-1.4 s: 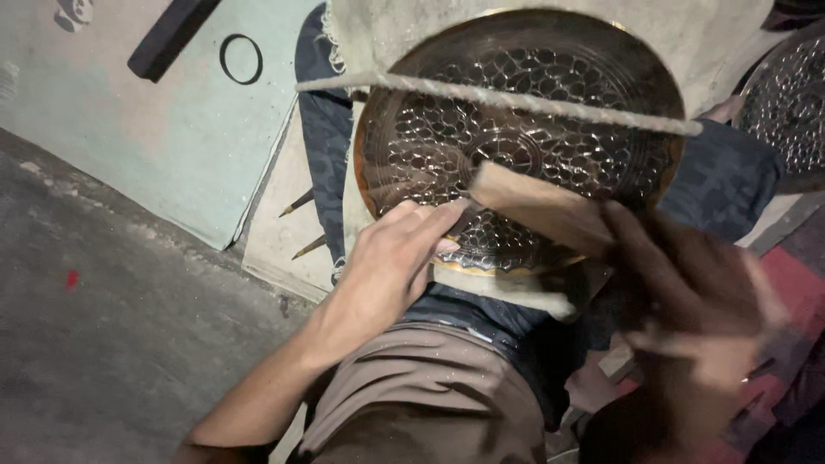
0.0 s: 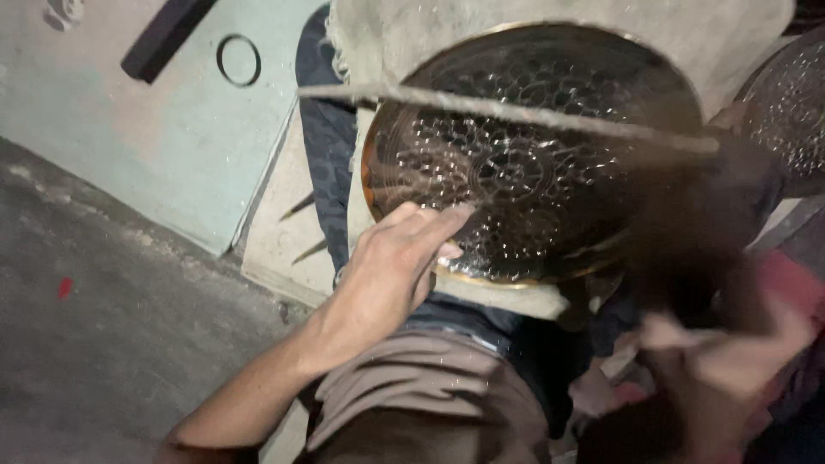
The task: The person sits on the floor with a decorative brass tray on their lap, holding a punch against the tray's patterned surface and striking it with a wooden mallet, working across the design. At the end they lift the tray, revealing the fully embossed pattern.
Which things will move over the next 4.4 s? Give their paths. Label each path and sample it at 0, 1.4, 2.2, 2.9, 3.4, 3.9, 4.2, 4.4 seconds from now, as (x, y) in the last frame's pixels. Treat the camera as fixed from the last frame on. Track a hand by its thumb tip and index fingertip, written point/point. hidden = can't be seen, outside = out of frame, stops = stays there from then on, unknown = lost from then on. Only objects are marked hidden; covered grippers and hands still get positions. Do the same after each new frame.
wooden mallet stick: (703, 238) (646, 249) (617, 243) (567, 257) (734, 253) (735, 190) (570, 231) (590, 233)
left hand: (425, 252)/(462, 205) (417, 254)/(456, 201) (424, 252)/(460, 204) (412, 238)/(453, 207) (421, 245)/(448, 191) (415, 254)/(451, 194) stops
right hand: (672, 303)/(707, 243) (646, 288)/(696, 240) (634, 291)/(674, 251) (598, 303)/(614, 261) (616, 285)/(657, 258) (629, 302)/(651, 253) (621, 303)/(647, 244) (620, 295)/(638, 226)

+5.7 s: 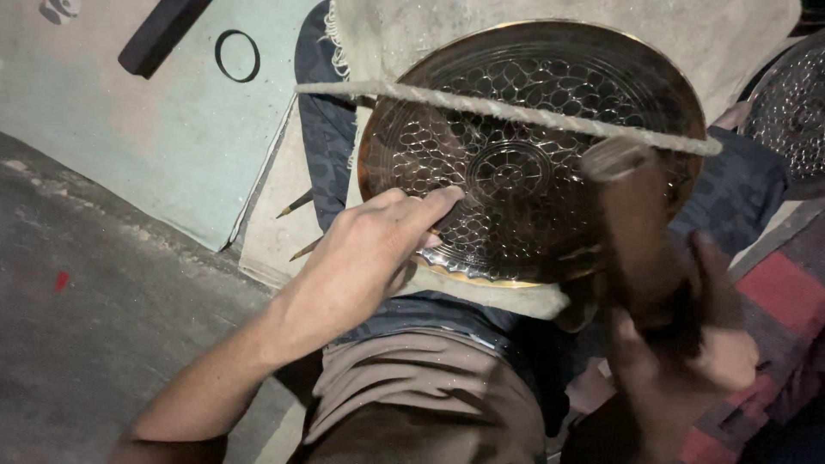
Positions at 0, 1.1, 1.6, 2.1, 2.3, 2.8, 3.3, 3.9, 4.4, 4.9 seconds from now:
wooden mallet stick: (641, 245) (603, 232) (545, 231) (699, 258) (571, 243) (592, 242) (698, 244) (673, 269) (771, 208) (777, 277)
small metal punch with red band: (455, 206) (453, 208) (456, 210) (453, 207) (456, 207) (457, 207) (459, 207) (370, 198) (398, 209) (467, 233)
left hand: (401, 256)/(450, 187) (402, 247)/(451, 190) (407, 243)/(454, 192) (396, 251)/(451, 190) (392, 251)/(453, 190) (389, 239)/(452, 189) (390, 245)/(457, 188) (379, 213)/(394, 182) (417, 226)/(412, 197) (471, 259)/(469, 216)
right hand: (618, 296)/(699, 249) (598, 301)/(647, 251) (598, 284)/(621, 232) (643, 292)/(691, 250) (628, 302)/(665, 259) (575, 310)/(598, 266) (588, 308)/(635, 263) (600, 298)/(649, 270) (661, 199)/(718, 208) (700, 249)/(754, 249)

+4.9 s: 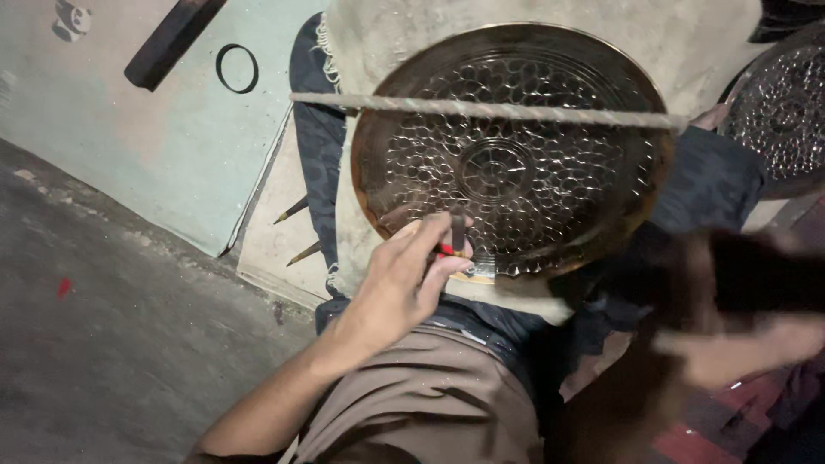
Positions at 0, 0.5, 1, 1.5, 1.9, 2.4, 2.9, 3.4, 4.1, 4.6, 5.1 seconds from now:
wooden mallet stick: (763, 273) (674, 218) (590, 191) (591, 183) (551, 216) (762, 167) (590, 175) (569, 201) (539, 215) (541, 206) (541, 205)
small metal punch with red band: (458, 235) (466, 226) (473, 227) (476, 229) (475, 235) (457, 234) stops
left hand: (463, 260)/(460, 217) (461, 251)/(460, 209) (461, 251)/(468, 209) (459, 254)/(469, 211) (457, 259)/(470, 217) (452, 262)/(452, 220) (449, 259)/(451, 217) (447, 260)/(456, 216) stops
right hand: (688, 247)/(740, 246) (663, 252)/(706, 185) (659, 248)/(638, 187) (639, 239)/(625, 216) (644, 271)/(636, 208) (635, 261)/(658, 197) (639, 227)/(606, 194) (626, 243)/(621, 200) (627, 271)/(645, 207) (691, 262)/(736, 209) (624, 281)/(641, 208)

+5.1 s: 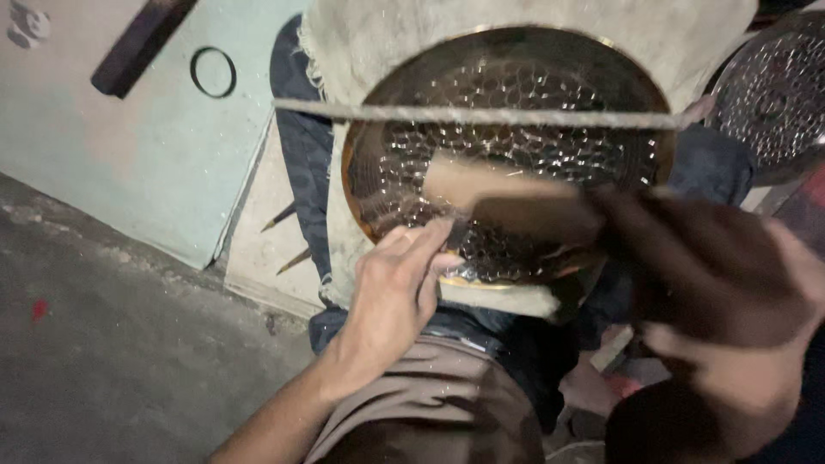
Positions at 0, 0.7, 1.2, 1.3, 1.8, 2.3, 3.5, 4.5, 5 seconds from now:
wooden mallet stick: (535, 204) (566, 209) (740, 165) (745, 177) (564, 216) (549, 230) (550, 206) (539, 215) (733, 200)
left hand: (435, 263)/(449, 214) (446, 262)/(451, 219) (439, 262)/(450, 216) (438, 263)/(451, 215) (430, 261)/(454, 214) (427, 263)/(455, 217) (418, 260)/(436, 211) stops
right hand: (621, 278)/(636, 204) (593, 299)/(612, 218) (605, 287)/(637, 197) (608, 285)/(644, 192) (597, 302)/(643, 211) (633, 283)/(638, 225) (629, 279)/(621, 198) (629, 312)/(633, 226) (633, 282)/(667, 211)

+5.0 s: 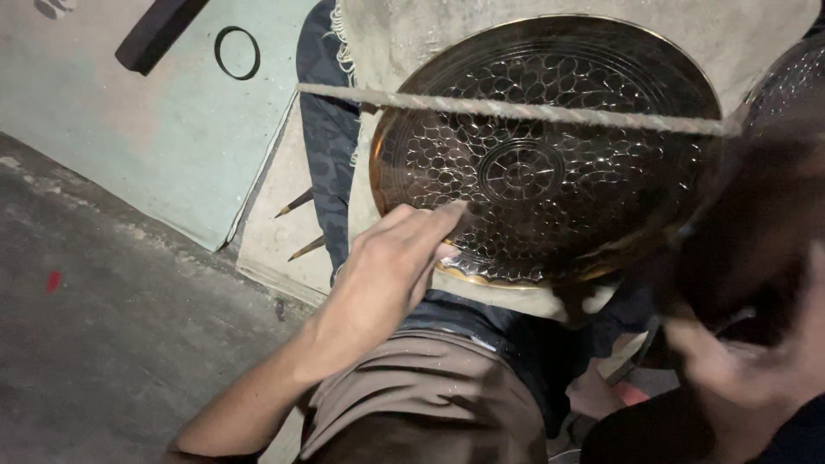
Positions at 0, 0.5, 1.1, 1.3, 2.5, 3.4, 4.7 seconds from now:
wooden mallet stick: (767, 213) (646, 177) (560, 216) (572, 216) (731, 263) (569, 226) (561, 244)
right hand: (654, 290)/(695, 220) (616, 290)/(648, 203) (644, 299)/(654, 215) (638, 299)/(647, 214) (684, 299)/(739, 241) (646, 294)/(666, 250) (631, 313)/(629, 265)

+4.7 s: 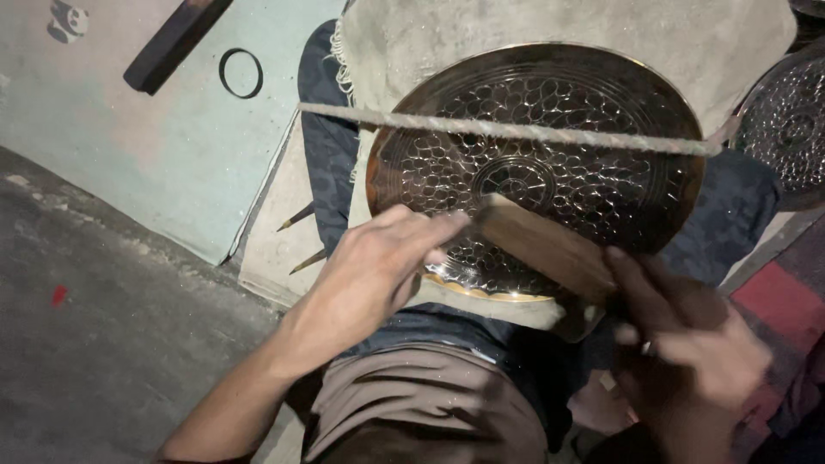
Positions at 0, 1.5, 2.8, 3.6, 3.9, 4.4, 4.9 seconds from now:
wooden mallet stick: (558, 255) (559, 227) (746, 266) (705, 247) (565, 239) (557, 249) (621, 235)
small metal punch with red band: (463, 229) (450, 221) (450, 221) (451, 217) (453, 218) (455, 219) (481, 211)
left hand: (421, 255)/(457, 206) (401, 265)/(446, 203) (401, 260)/(447, 205) (398, 255)/(449, 198) (398, 251)/(448, 200) (401, 252)/(450, 198) (427, 238)/(472, 188)
right hand: (630, 322)/(625, 275) (640, 303)/(680, 257) (628, 316)/(662, 271) (643, 309)/(667, 263) (629, 291)/(664, 244) (613, 334)/(619, 262) (632, 308)/(661, 237)

